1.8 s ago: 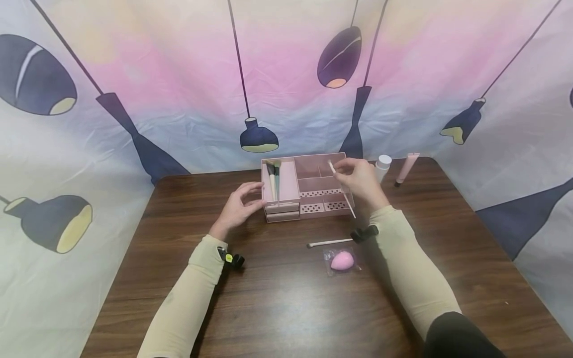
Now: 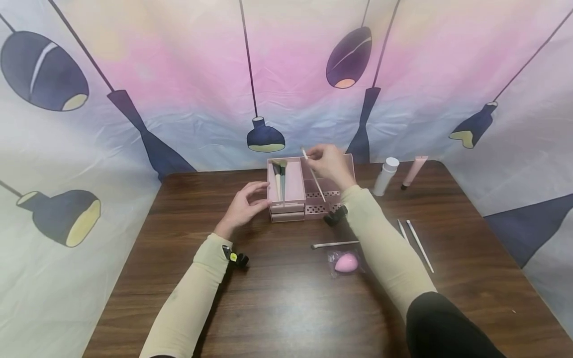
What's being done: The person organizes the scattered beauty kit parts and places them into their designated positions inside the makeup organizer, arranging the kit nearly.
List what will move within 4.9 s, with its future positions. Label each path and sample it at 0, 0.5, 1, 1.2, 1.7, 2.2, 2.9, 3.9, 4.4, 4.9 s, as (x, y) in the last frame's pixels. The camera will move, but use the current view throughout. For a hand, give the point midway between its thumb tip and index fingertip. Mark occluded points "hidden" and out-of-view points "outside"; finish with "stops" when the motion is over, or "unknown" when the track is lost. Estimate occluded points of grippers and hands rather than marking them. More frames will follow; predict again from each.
slim pale pink makeup brush: (314, 176) (305, 175) (299, 182) stops
right hand: (299, 158) (291, 158) (290, 158) (291, 158) (298, 158) (310, 159) (329, 163) (368, 180) (385, 188) (398, 199)

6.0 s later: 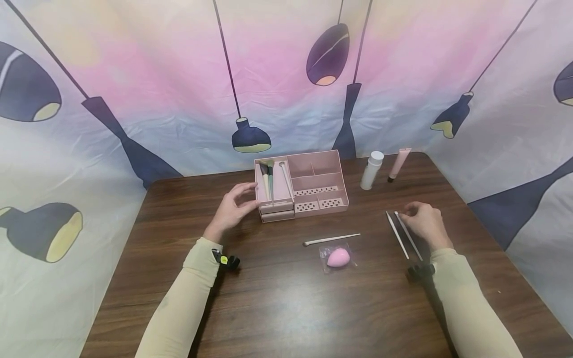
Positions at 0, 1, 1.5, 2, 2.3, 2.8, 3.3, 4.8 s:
slim white makeup brush: (408, 236) (410, 237) (411, 233) (392, 214) (372, 207) (335, 195) (316, 192) (286, 182)
right hand: (397, 213) (396, 221) (396, 215) (380, 198) (357, 188) (319, 178) (298, 175) (268, 166)

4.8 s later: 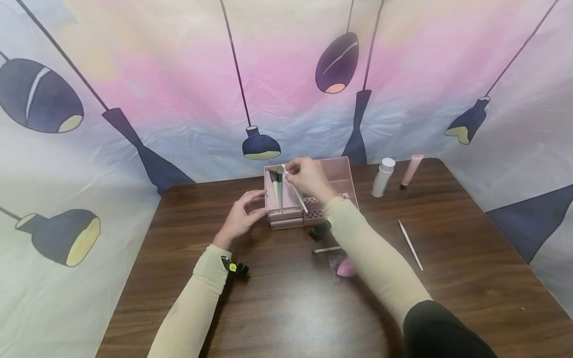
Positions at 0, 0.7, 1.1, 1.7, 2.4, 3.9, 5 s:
right hand: (278, 173) (280, 169) (282, 167) (287, 167) (299, 170) (341, 183) (367, 199)

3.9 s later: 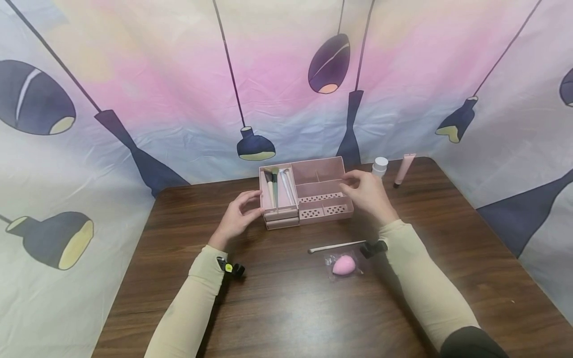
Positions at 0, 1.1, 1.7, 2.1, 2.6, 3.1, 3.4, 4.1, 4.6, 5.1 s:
white fine-tipped makeup brush: (404, 242) (404, 242) (404, 242) (404, 242) (404, 242) (404, 242) (405, 242) (403, 238) (395, 231) (385, 220)
right hand: (335, 182) (361, 197) (369, 206) (373, 209) (385, 213) (388, 223) (390, 227) (389, 223) (383, 214) (373, 205)

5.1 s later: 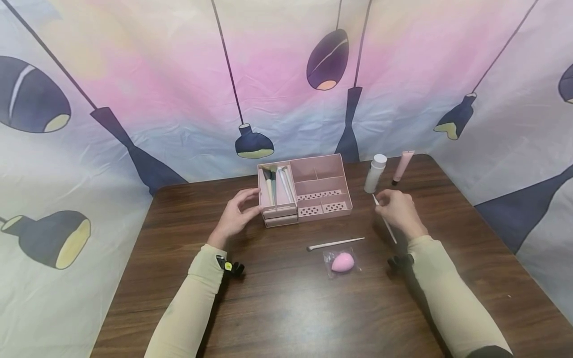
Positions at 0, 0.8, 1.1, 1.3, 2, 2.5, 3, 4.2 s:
white fine-tipped makeup brush: (384, 218) (351, 200) (338, 195) (331, 192) (304, 188) (292, 181) (282, 180) (284, 185)
right hand: (372, 203) (336, 184) (324, 179) (316, 175) (288, 168) (278, 166) (269, 161) (278, 167)

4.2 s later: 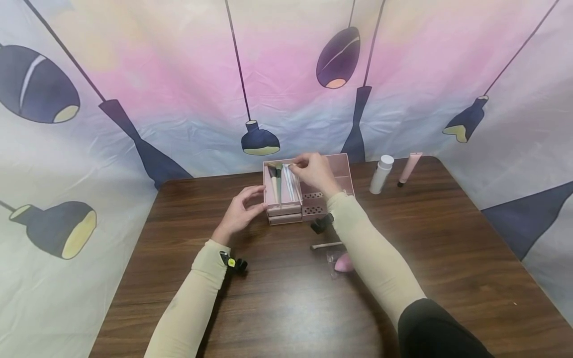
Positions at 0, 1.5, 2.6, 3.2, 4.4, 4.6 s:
right hand: (284, 165) (307, 185) (321, 206) (324, 213) (328, 232) (327, 236)

